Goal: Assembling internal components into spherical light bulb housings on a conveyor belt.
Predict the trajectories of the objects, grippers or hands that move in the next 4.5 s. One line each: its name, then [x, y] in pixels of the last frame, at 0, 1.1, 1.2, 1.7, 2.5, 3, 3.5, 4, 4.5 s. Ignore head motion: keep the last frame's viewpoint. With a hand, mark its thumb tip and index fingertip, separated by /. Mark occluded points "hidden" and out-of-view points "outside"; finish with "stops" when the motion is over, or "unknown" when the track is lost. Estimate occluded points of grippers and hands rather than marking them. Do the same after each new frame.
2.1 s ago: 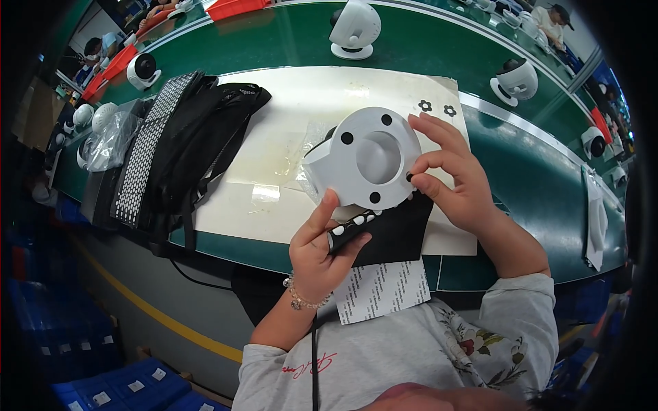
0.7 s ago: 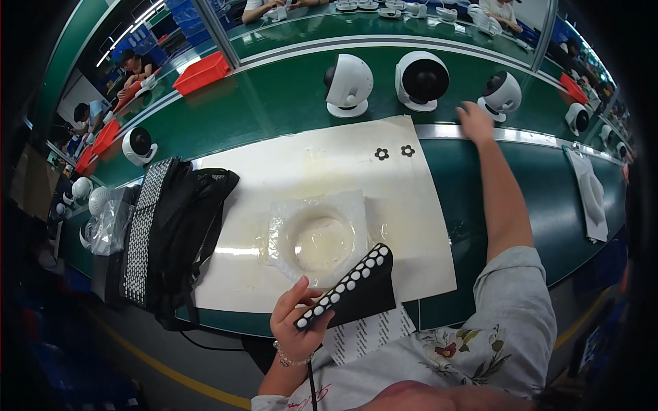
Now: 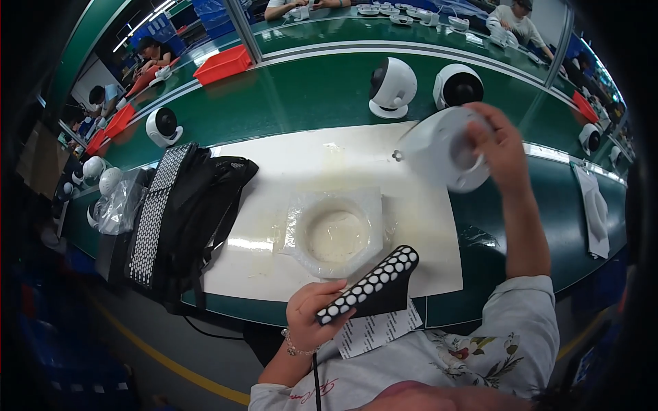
black adhesive foot pad sheet: [374, 288] [377, 285] [377, 287] [370, 285] [358, 287] [362, 291] [368, 287] stops
white spherical housing with stand: [444, 149] [337, 230] stops
white spherical housing with stand: [392, 87] [442, 88] [457, 104] [483, 155] stops
left hand: [352, 306]/[337, 295] [356, 300]/[343, 283] [356, 302]/[343, 285] [346, 300]/[333, 284] [340, 294]/[332, 290] [342, 297]/[330, 295] [348, 297]/[334, 293] [352, 294]/[338, 289] [353, 294]/[342, 286]
right hand: [470, 123]/[465, 108] [440, 122]/[441, 114] [449, 142]/[451, 132] [409, 283]/[412, 255] [401, 271]/[404, 268] [409, 268]/[420, 265] [383, 229]/[389, 193] [357, 203]/[324, 171] [329, 223]/[309, 158]

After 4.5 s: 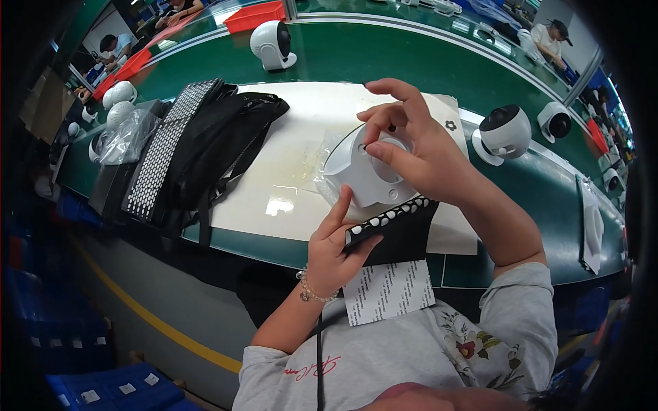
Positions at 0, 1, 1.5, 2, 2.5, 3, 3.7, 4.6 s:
white spherical housing with stand: [372, 169] [366, 166] [369, 165] [375, 165] [382, 161] [384, 165] [444, 53] [519, 93]
white spherical housing with stand: [272, 44] [272, 44] [272, 44] [272, 44] [272, 44] [272, 44] [272, 44] [395, 45]
left hand: [376, 240]/[367, 229] [377, 239]/[372, 224] [373, 237]/[372, 220] [372, 240]/[369, 224] [375, 236]/[369, 228] [376, 240]/[366, 236] [374, 251]/[359, 242] [370, 250]/[359, 241]
right hand: [377, 150]/[370, 85] [387, 188]/[383, 145] [400, 197]/[406, 194] [405, 221]/[406, 212] [425, 180]/[422, 173] [383, 153]/[382, 119] [430, 77]/[434, 75] [409, 86]/[403, 72]

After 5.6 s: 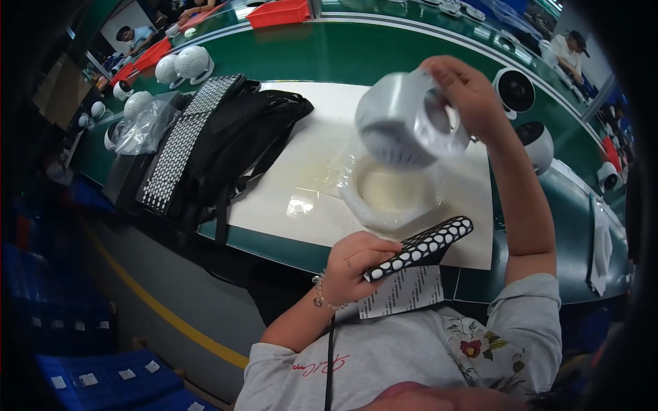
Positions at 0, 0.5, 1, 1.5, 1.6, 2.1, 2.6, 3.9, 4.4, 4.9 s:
black adhesive foot pad sheet: [419, 250] [407, 241] [400, 241] [405, 242] [405, 243] [400, 241] [425, 231] [421, 235] [417, 238] [415, 241]
white spherical housing with stand: [409, 120] [403, 170] [403, 170] [403, 170] [403, 170] [403, 170] [409, 171] [414, 176] [403, 180] [403, 181]
left hand: [391, 269]/[390, 259] [385, 252]/[379, 237] [373, 242]/[369, 235] [379, 250]/[372, 243] [381, 254]/[373, 244] [383, 257]/[376, 252] [404, 242]/[389, 233] [397, 242]/[386, 234] [397, 242]/[389, 232] [397, 243]/[393, 232]
right hand: [436, 65]/[423, 68] [453, 235]/[459, 205] [440, 225]/[447, 202] [439, 226]/[444, 210] [441, 229]/[443, 212] [436, 236]/[450, 227] [440, 144]/[449, 86] [418, 142]/[423, 84] [421, 160]/[414, 110] [414, 201]/[415, 196]

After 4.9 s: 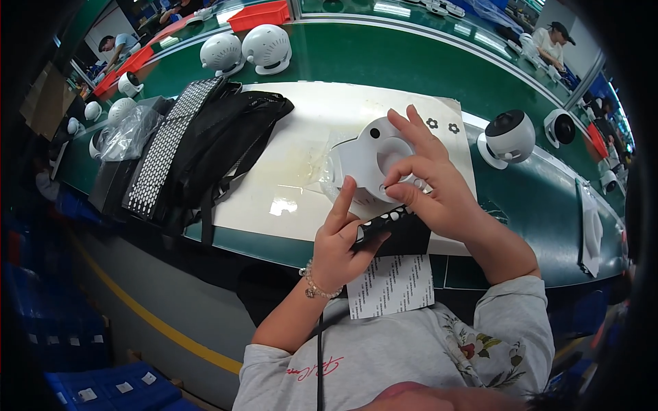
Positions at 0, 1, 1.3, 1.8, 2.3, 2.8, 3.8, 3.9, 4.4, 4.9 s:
black adhesive foot pad sheet: [399, 230] [396, 233] [399, 228] [404, 223] [407, 225] [402, 226] [405, 225] [402, 226] [385, 227] [395, 223]
white spherical housing with stand: [378, 164] [386, 163] [392, 160] [400, 155] [444, 50] [485, 80] stops
white spherical housing with stand: [266, 48] [266, 48] [266, 48] [266, 48] [266, 48] [266, 48] [383, 157] stops
left hand: [380, 234]/[376, 223] [376, 231]/[370, 222] [376, 231]/[370, 226] [381, 234]/[370, 222] [382, 239]/[373, 231] [379, 245]/[370, 227] [378, 243]/[372, 221] [377, 243]/[373, 221] [365, 242]/[365, 228] [366, 240]/[360, 238]
right hand: [394, 189]/[394, 184] [411, 212]/[417, 204] [425, 190]/[424, 183] [387, 142]/[375, 124] [427, 82]/[430, 80] [345, 91]/[346, 87] [404, 133]/[400, 113] [416, 155]/[417, 125] [394, 244]/[390, 239] [391, 244]/[402, 240]

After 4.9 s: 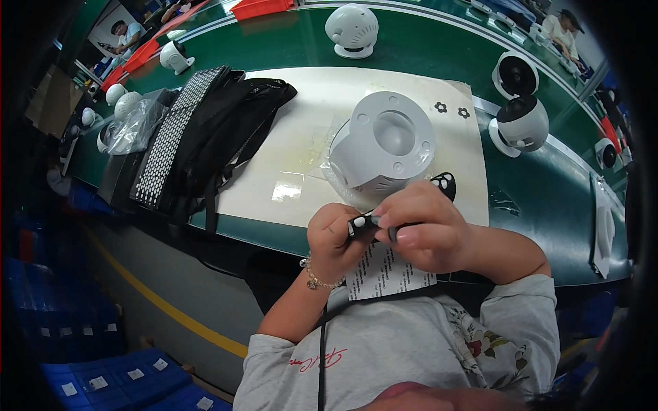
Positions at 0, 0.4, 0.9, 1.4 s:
black adhesive foot pad sheet: [396, 213] [405, 205] stops
left hand: [368, 229]/[361, 227] [367, 226]/[361, 225] [386, 217]/[369, 211] [381, 224]/[360, 224]
right hand: [389, 235]/[397, 232] [385, 251]/[378, 257] [405, 99]/[404, 41] [415, 113]/[405, 57]

